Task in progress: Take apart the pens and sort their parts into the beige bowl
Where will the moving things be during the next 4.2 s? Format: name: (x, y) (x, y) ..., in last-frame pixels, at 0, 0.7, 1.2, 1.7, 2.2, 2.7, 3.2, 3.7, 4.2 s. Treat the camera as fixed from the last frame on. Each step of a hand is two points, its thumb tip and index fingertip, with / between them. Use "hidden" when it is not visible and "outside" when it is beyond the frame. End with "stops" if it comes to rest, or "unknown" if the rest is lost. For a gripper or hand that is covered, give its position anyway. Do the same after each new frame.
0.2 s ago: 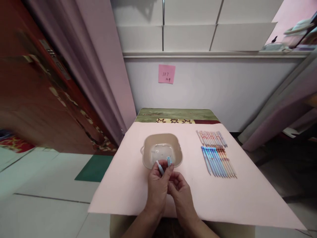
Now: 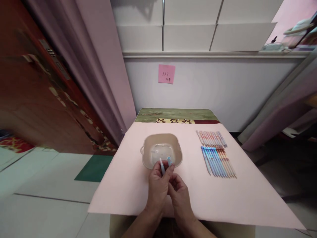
short blue pen barrel with turquoise end: (169, 162) (165, 164) (167, 170) (159, 165) (157, 163) (158, 164) (159, 164) (160, 166) (161, 167)
long pale blue pen body: (162, 169) (189, 165) (187, 171) (183, 174) (178, 176) (179, 177) (179, 178) (178, 178) (176, 178)
left hand: (173, 166)/(169, 165) (166, 168)/(164, 165) (170, 173)/(168, 170) (165, 167)/(164, 164) (163, 164)/(163, 163) (164, 167)/(163, 164) (166, 167)/(164, 164) (168, 169)/(165, 167) (169, 171)/(167, 167)
right hand: (165, 180)/(166, 179) (195, 174)/(193, 167) (195, 177)/(190, 170) (190, 178)/(185, 174) (185, 183)/(180, 174) (182, 183)/(182, 177) (182, 183)/(181, 178) (183, 183)/(180, 178) (183, 182)/(180, 186)

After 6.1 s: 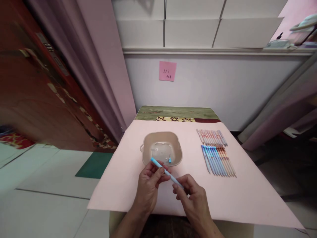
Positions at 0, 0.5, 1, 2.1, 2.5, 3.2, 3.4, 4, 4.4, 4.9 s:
short blue pen barrel with turquoise end: (156, 163) (156, 162) (147, 149) (140, 140) (141, 142) (148, 145) (147, 144) (153, 143) (154, 144) (148, 141)
long pale blue pen body: (175, 180) (172, 176) (166, 146) (159, 132) (157, 136) stops
left hand: (164, 168)/(163, 163) (163, 166)/(162, 162) (153, 151)/(152, 149) (141, 141)/(142, 140) (141, 144)/(143, 141) (147, 145)/(151, 141) (146, 145)/(150, 141) (152, 144)/(153, 139) (154, 146)/(154, 144) (152, 143)/(150, 141)
right hand: (175, 185)/(175, 186) (178, 173)/(175, 188) (177, 160)/(178, 169) (167, 145)/(167, 147) (168, 147)/(166, 149) (166, 153)/(165, 155) (166, 149)/(166, 150) (159, 142)/(160, 143) (162, 143)/(162, 144) (171, 139)/(170, 140)

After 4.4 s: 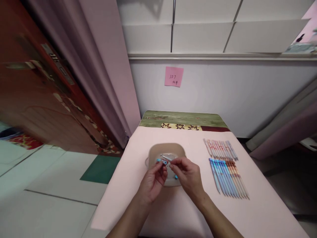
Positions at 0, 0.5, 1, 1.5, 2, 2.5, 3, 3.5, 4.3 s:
short blue pen barrel with turquoise end: (162, 161) (156, 158) (161, 159) (149, 157) (148, 159) (157, 160) (159, 162) (158, 164) (156, 161)
left hand: (162, 164)/(162, 161) (161, 161)/(158, 159) (163, 164)/(163, 154) (152, 158)/(151, 155) (149, 160)/(148, 158) (157, 161)/(157, 160) (162, 164)/(160, 163) (159, 165)/(158, 164) (153, 162)/(155, 161)
right hand: (172, 165)/(171, 165) (181, 159)/(180, 159) (172, 166)/(171, 167) (176, 161)/(173, 160) (173, 170)/(171, 171) (169, 163)/(168, 163) (169, 166)/(166, 167) (162, 165)/(165, 166) (167, 172)/(167, 170)

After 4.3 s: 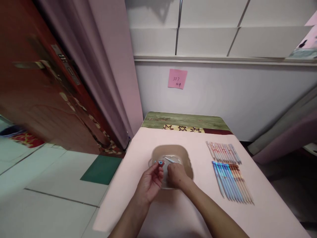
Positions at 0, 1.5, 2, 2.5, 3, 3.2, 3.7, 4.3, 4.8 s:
short blue pen barrel with turquoise end: (160, 163) (167, 168) (160, 163) (160, 164) (164, 164) (165, 166) (159, 165) (160, 162) (161, 164)
left hand: (158, 164)/(159, 162) (168, 168)/(168, 168) (160, 164)/(161, 163) (160, 164)/(160, 164) (163, 165)/(164, 162) (165, 167)/(166, 166) (159, 167)/(160, 165) (163, 164)/(161, 162) (165, 166)/(163, 164)
right hand: (171, 174)/(170, 172) (172, 167)/(173, 167) (178, 166)/(177, 168) unknown

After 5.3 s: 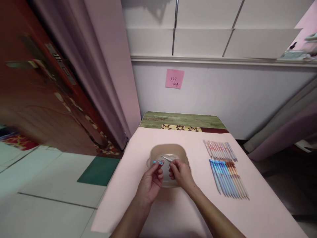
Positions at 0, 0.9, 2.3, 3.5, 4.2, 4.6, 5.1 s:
left hand: (160, 163)/(160, 163) (164, 165)/(162, 163) (155, 161)/(154, 160) (157, 164)/(158, 162) (160, 165)/(160, 162) (159, 164)/(160, 162) (158, 163)/(155, 163)
right hand: (170, 162)/(171, 168) (172, 158)/(171, 162) (174, 163)/(174, 164) (176, 164)/(177, 164) (172, 161)/(172, 161) (170, 165)/(170, 165) (170, 163)/(168, 163)

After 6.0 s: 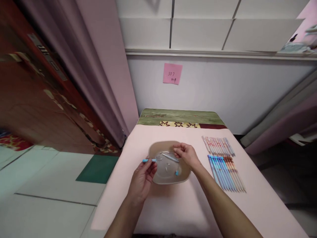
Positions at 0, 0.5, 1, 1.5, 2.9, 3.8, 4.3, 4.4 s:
short blue pen barrel with turquoise end: (149, 161) (162, 164) (163, 169) (145, 164) (163, 165) (156, 163) (150, 163) (150, 164)
long pale blue pen body: (170, 158) (170, 158) (170, 158) (170, 158) (170, 158) (170, 158) (163, 152) (162, 154)
left hand: (150, 161)/(150, 159) (162, 165)/(163, 164) (164, 171)/(164, 169) (143, 165)/(144, 164) (163, 166)/(164, 161) (153, 163)/(154, 161) (149, 165)/(150, 163) (150, 164)/(152, 163)
right hand: (174, 148)/(174, 148) (179, 159)/(178, 158) (170, 173)/(168, 173) (173, 156)/(172, 156) (174, 170)/(172, 170) (176, 154)/(177, 156) (172, 157)/(172, 156) (171, 160)/(172, 160)

